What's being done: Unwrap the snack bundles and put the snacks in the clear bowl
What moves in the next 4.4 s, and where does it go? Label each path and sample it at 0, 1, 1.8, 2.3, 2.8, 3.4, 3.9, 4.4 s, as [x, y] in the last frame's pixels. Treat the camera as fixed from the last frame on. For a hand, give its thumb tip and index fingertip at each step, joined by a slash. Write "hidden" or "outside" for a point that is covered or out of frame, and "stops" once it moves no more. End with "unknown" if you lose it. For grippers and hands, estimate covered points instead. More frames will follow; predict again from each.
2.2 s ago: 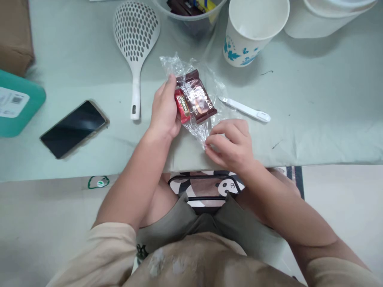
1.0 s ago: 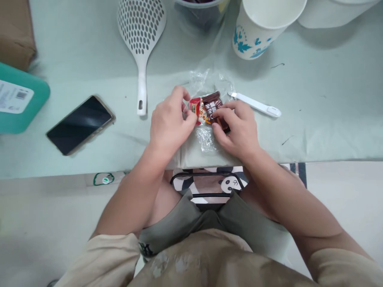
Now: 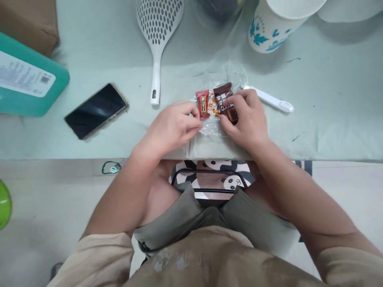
clear plastic wrap: [217, 104] [205, 111] [215, 109] stops
brown chocolate snack packet: [226, 102] [224, 107] [240, 96] [250, 92] [268, 93] [252, 92] [230, 33] outside
red snack packet: [203, 104] [203, 104] [204, 101] [200, 89] [217, 91] [235, 86] [225, 21] outside
left hand: [198, 128]/[200, 134] [190, 69]/[187, 85] [209, 101]/[203, 100] [202, 97]/[198, 85] [223, 97]/[216, 83] [227, 85]/[229, 84] [160, 31]/[184, 27] [190, 35]/[202, 47]
right hand: [219, 114]/[223, 105] [223, 116]/[222, 107] [236, 109]/[241, 92] [255, 95]/[253, 87] [273, 84]/[259, 85] [245, 79]/[240, 83] unknown

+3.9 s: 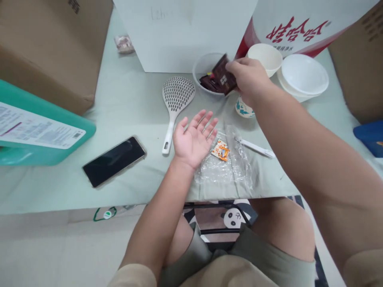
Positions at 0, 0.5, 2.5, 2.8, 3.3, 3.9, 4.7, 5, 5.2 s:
clear plastic wrap: [224, 161] [224, 161] [224, 161] [223, 164] [227, 161] [224, 163] [229, 161] [229, 153] [229, 144]
brown chocolate snack packet: [229, 112] [213, 82] stops
red snack packet: [225, 105] [216, 74] stops
orange and white snack packet: [220, 151] [221, 150] [226, 73] [226, 73] hidden hidden hidden hidden hidden
left hand: [189, 115]/[205, 114] [207, 116]/[215, 123] [204, 121]/[215, 129] [223, 132]/[222, 137] [217, 143]/[225, 129] [212, 155]/[224, 135] [229, 150]/[228, 137] [226, 139]/[225, 143] [224, 128]/[219, 133]

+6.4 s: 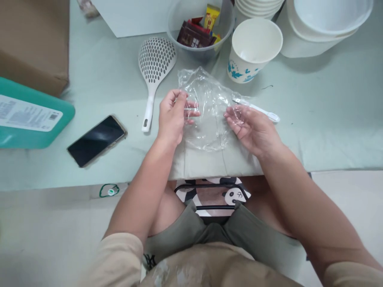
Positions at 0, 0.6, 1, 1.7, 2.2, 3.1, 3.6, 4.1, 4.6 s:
clear plastic wrap: [206, 108] [214, 111] [217, 115] [227, 112] [222, 115] [226, 112] [221, 107] [225, 106] [225, 112]
left hand: [186, 90]/[186, 98] [183, 92]/[183, 101] [193, 106]/[191, 109] [193, 110]/[189, 109] [180, 83]/[192, 105] [205, 111]/[193, 85] [197, 99]/[192, 100] [198, 99]/[191, 100] [204, 106]/[199, 103]
right hand: [237, 108]/[235, 108] [246, 102]/[243, 102] [251, 105]/[244, 107] [260, 117]/[256, 116] [268, 111]/[250, 125] [269, 101]/[264, 112] [244, 115]/[245, 106] [256, 109]/[254, 107] [252, 112]/[246, 112]

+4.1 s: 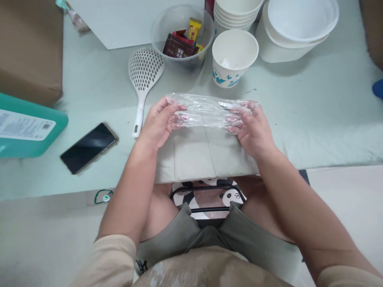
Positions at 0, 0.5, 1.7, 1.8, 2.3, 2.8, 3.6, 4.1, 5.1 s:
clear plastic wrap: [208, 112] [208, 117] [202, 120] [203, 123] [205, 144] [196, 134] [222, 137] [233, 125] [220, 133]
left hand: [183, 106]/[176, 106] [189, 112]/[185, 110] [179, 110]/[172, 106] [178, 107]/[171, 107] [194, 122]/[193, 113] [182, 103]/[176, 99] [214, 134]/[217, 127] [223, 143]/[219, 137] [217, 131]/[220, 109]
right hand: [236, 113]/[237, 111] [233, 117]/[230, 116] [229, 131]/[231, 122] [240, 121]/[240, 112] [206, 162]/[202, 154] [207, 171]/[204, 172] [226, 149]/[216, 147] [234, 131]/[223, 108] [220, 142]/[218, 150]

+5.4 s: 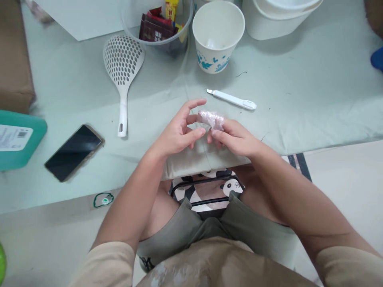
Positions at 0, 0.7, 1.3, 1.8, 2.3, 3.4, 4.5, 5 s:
clear plastic wrap: [211, 120] [208, 123] [197, 111] [206, 121] [208, 124] hidden hidden hidden
left hand: [209, 133]/[208, 102] [208, 131]/[206, 109] [200, 113]/[196, 110] [206, 118]/[204, 118] [213, 121]/[206, 121] [219, 28]/outside [178, 167]/[173, 183] [176, 173]/[166, 187]
right hand: [206, 133]/[208, 140] [205, 137]/[210, 143] [211, 124]/[211, 116] [209, 118]/[214, 115] [205, 125]/[214, 127] [211, 124]/[206, 120] [212, 218]/[211, 224] [203, 268]/[199, 259]

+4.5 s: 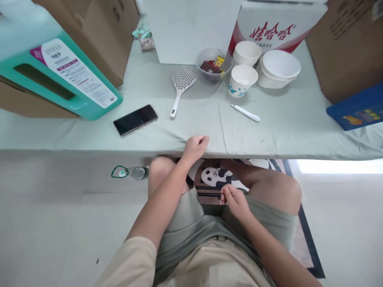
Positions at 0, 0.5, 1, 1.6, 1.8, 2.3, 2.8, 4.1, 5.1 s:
white slotted spoon: [181, 88] [181, 88] [181, 88] [181, 88] [181, 88] [181, 88] [179, 89] [142, 46] [145, 56]
wrapped bundle of green and pink snacks: [145, 38] [145, 38] [145, 38] [145, 38] [145, 38] [145, 38] [145, 38] [145, 38] [135, 41]
left hand: [209, 137]/[202, 148] [207, 139]/[197, 149] [207, 139]/[197, 149] [208, 139]/[197, 148] [208, 140]/[197, 149] [192, 115]/[193, 126] [177, 111]/[176, 102] [152, 89]/[150, 87] [156, 84]/[151, 82]
right hand: [222, 187]/[218, 196] [200, 252]/[197, 243] [202, 249]/[204, 244] [210, 217]/[208, 211] [203, 219]/[206, 211] [206, 158]/[201, 162] [188, 120]/[188, 120] [149, 83]/[150, 84] [143, 71]/[142, 69]

